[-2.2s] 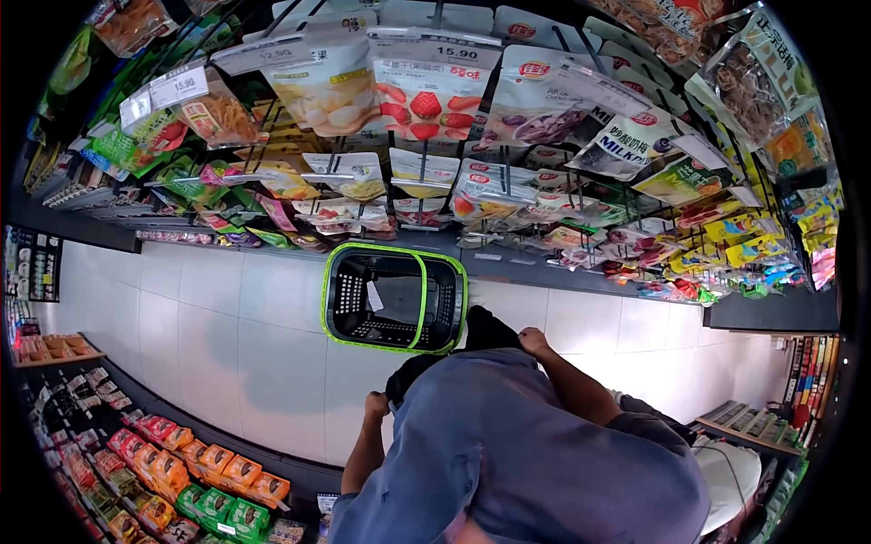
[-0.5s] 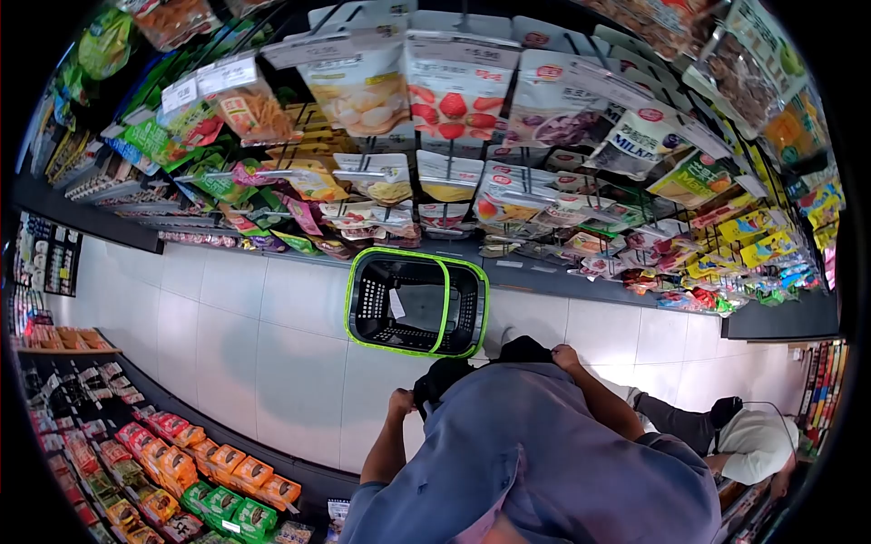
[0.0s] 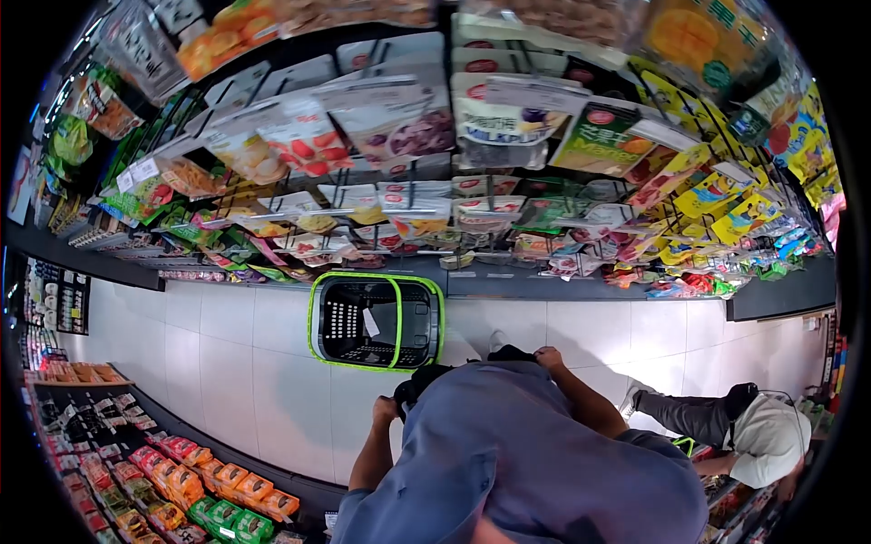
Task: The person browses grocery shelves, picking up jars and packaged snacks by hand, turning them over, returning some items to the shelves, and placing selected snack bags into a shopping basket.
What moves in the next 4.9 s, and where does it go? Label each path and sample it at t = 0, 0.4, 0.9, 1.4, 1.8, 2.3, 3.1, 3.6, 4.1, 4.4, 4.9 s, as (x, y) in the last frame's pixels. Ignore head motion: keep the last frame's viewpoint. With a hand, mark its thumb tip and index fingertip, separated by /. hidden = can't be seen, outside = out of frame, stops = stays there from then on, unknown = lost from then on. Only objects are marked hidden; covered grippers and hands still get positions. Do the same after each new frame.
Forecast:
yellow Minion snack bag: (640, 238) (640, 238) (640, 238) (640, 238) (640, 238) (640, 238) (647, 268) (623, 289) (557, 316) (527, 334) (495, 357)
left hand: (396, 410)/(394, 407) (435, 408)/(431, 413) (468, 392)/(451, 392) (463, 398)/(456, 396) (486, 372)/(477, 374) (618, 265)/(608, 255) (653, 257)/(645, 262) (638, 294)/(627, 290) (575, 331)/(564, 326) (550, 359)/(537, 348) (512, 389)/(499, 376)
right hand: (534, 354)/(533, 356) (567, 355)/(567, 358) (573, 362)/(572, 363) (594, 366)/(592, 369) (611, 339)/(609, 343) (649, 263)/(653, 255) (666, 274)/(658, 270) (646, 296)/(634, 290) (590, 331)/(578, 324) (561, 352)/(551, 344) (528, 386)/(519, 376)

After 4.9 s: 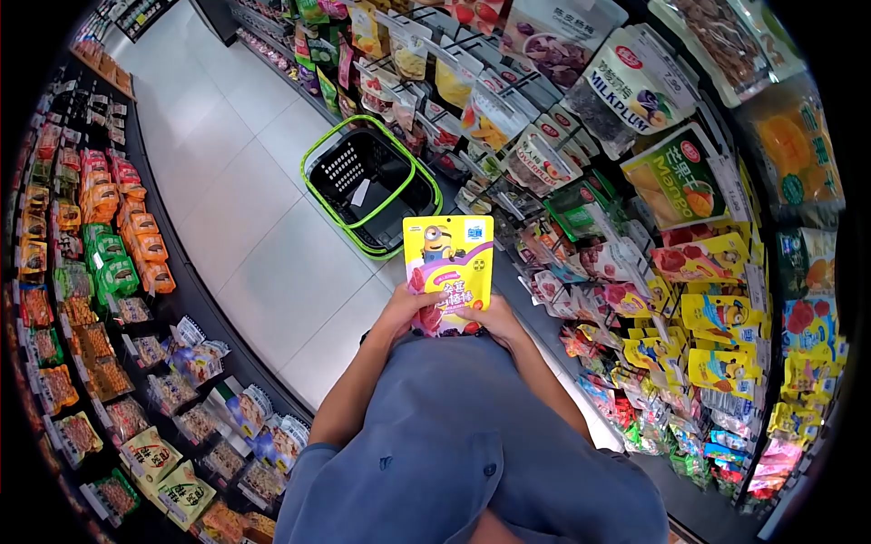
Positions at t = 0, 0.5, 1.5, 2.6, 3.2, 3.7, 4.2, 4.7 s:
yellow Minion snack bag: (448, 273) (392, 237) (346, 182) (367, 188) stops
left hand: (446, 296)/(443, 280) (388, 256)/(383, 248) (338, 232)/(334, 235) (344, 286)/(323, 288) (330, 277)/(315, 285) (304, 253)/(299, 261) (298, 224)/(293, 229) (307, 197)/(305, 201)
right hand: (459, 311)/(457, 298) (417, 232)/(423, 210) (359, 164)/(356, 166) (367, 180)/(370, 184) (373, 206)/(375, 208) (381, 243)/(384, 245) (399, 239)/(399, 239) (423, 238)/(422, 240)

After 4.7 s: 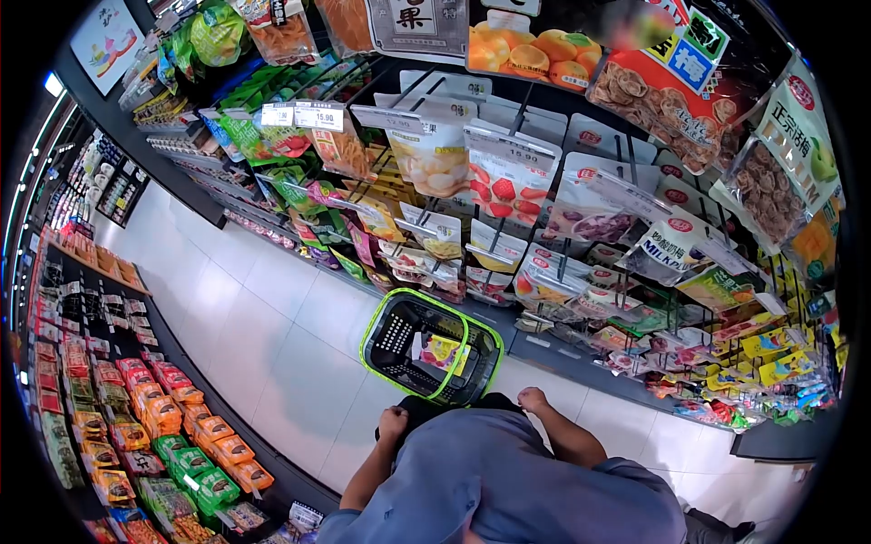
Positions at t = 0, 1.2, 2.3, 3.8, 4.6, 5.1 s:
white and cream freeze-dried mango pouch: (430, 154) (430, 154) (430, 154) (436, 204) (415, 342) (389, 352)
left hand: (407, 411)/(405, 413) (357, 379)/(358, 383) (365, 265)/(366, 263) (361, 180)/(373, 172) (366, 328)/(370, 319) (344, 377)/(340, 374)
right hand: (519, 396)/(517, 397) (463, 387)/(465, 389) (410, 284)/(409, 291) (401, 221)/(407, 206) (394, 313)/(390, 307) (365, 327)/(367, 329)

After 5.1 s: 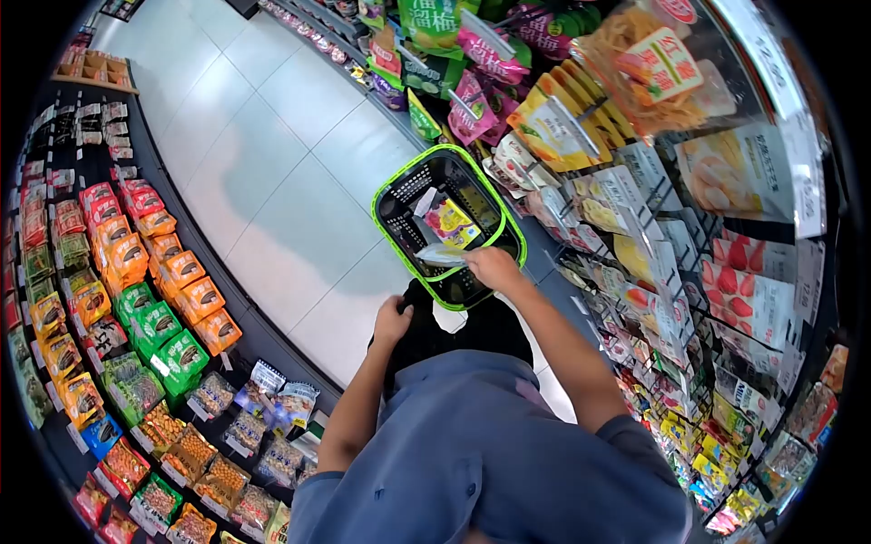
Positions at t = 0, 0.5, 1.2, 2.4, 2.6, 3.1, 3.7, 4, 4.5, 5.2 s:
white and cream freeze-dried mango pouch: (444, 256) (432, 228) (432, 215) stops
left hand: (410, 305)/(401, 295) (380, 352)/(378, 353) (384, 303)/(381, 303) (367, 313)/(363, 307) (329, 295)/(329, 292) (282, 283)/(283, 284) (297, 247)/(297, 247) (309, 219)/(310, 217) (336, 117)/(335, 111) outside
right hand: (470, 262)/(469, 263) (442, 231)/(444, 233) (489, 325)/(489, 321) (484, 353)/(480, 352) (454, 341)/(451, 342) (425, 323)/(425, 324) (426, 293)/(426, 293) (434, 289)/(435, 291) (450, 197)/(452, 196) outside

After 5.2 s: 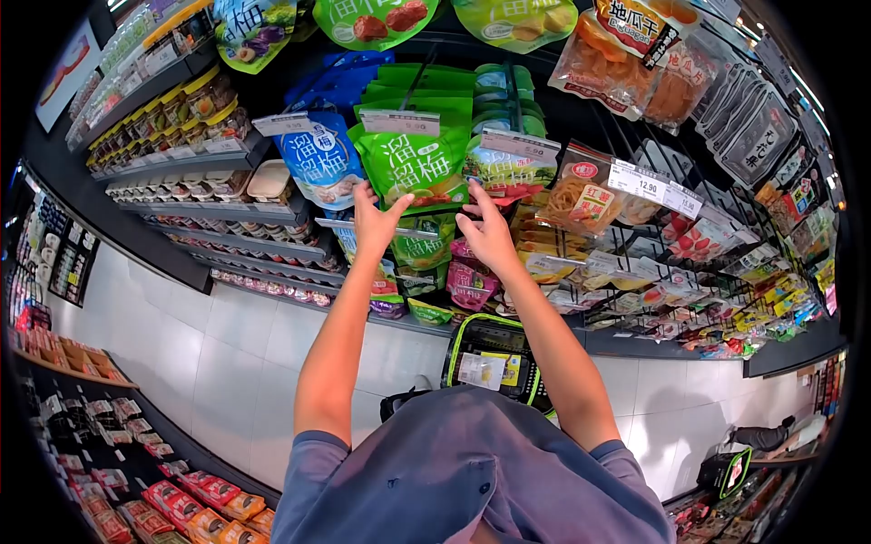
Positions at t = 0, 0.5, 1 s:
green Liuliumei plum bag: (414, 163) (405, 173) (413, 201)
left hand: (407, 196)/(369, 180) (381, 204)/(378, 197) (379, 232)/(381, 220)
right hand: (460, 216)/(472, 182) (458, 208)/(483, 180) (437, 233)/(436, 226)

